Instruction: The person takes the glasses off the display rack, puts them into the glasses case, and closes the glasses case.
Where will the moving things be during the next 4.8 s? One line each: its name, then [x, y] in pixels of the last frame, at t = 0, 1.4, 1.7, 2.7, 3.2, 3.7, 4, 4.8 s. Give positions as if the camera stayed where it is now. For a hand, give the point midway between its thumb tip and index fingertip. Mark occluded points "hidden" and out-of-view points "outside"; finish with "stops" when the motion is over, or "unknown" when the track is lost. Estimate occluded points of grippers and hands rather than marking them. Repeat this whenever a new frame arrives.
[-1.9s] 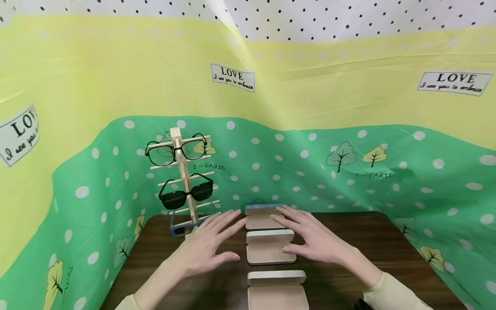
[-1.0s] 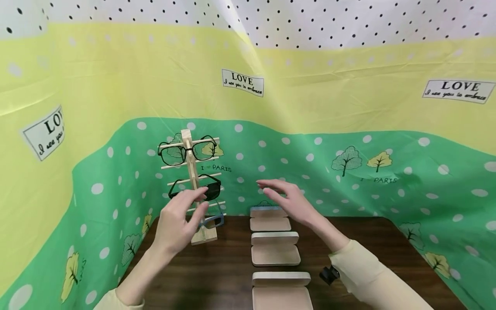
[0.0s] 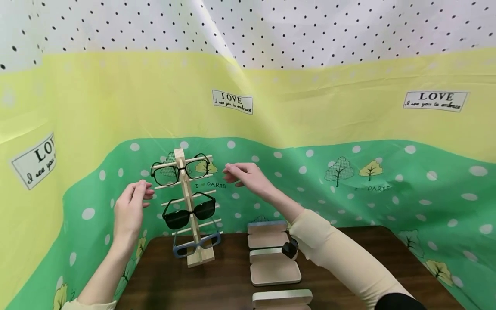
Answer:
black-framed clear glasses: [181, 171] [180, 171] [179, 170] [207, 192] [235, 211] [256, 234] [263, 245] [269, 258]
left hand: [153, 183] [160, 171] [157, 170] [183, 189] [212, 208] [236, 229] [244, 240] [250, 253]
right hand: [231, 169] [209, 162] [209, 160] [242, 178] [268, 199] [290, 221] [296, 232] [301, 248]

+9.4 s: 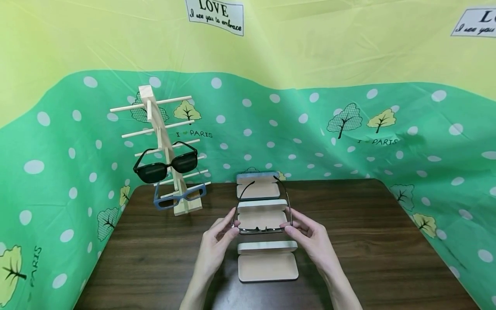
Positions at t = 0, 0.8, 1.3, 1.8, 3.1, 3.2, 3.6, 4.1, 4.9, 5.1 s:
left hand: [244, 219] [245, 221] [245, 222] [246, 223] [246, 226] [246, 226] [248, 228] stops

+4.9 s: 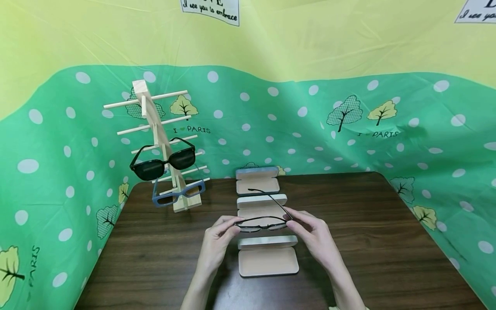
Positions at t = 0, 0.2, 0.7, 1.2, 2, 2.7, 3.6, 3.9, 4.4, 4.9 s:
black-framed clear glasses: [263, 226] [263, 227] [264, 228] [265, 230] [268, 243] [269, 258] stops
left hand: [249, 224] [249, 224] [250, 225] [249, 226] [251, 243] [253, 257] [252, 261] stops
right hand: [293, 217] [293, 217] [294, 219] [293, 221] [296, 234] [297, 250] stops

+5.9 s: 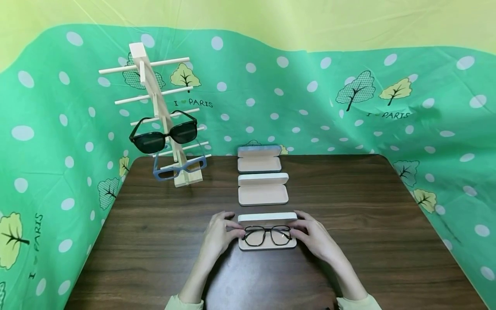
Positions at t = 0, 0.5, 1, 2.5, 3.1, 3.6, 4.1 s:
left hand: [251, 233] [246, 220] [244, 217] [251, 214] [252, 215] stops
right hand: [298, 230] [303, 227] [308, 214] [294, 216] stops

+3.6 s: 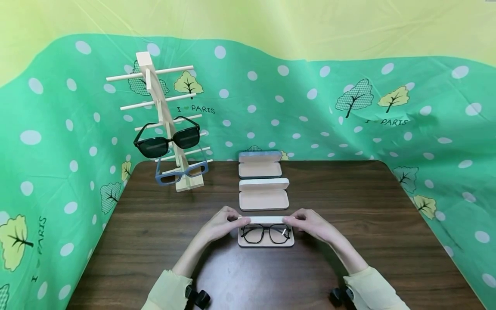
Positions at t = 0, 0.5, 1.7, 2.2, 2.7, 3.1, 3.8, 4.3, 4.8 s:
left hand: [252, 222] [252, 224] [252, 227] [253, 227] [253, 227] [253, 229] [254, 235] [254, 235] [242, 217]
right hand: [295, 224] [295, 223] [295, 226] [295, 227] [294, 228] [294, 230] [293, 236] [292, 236] [291, 213]

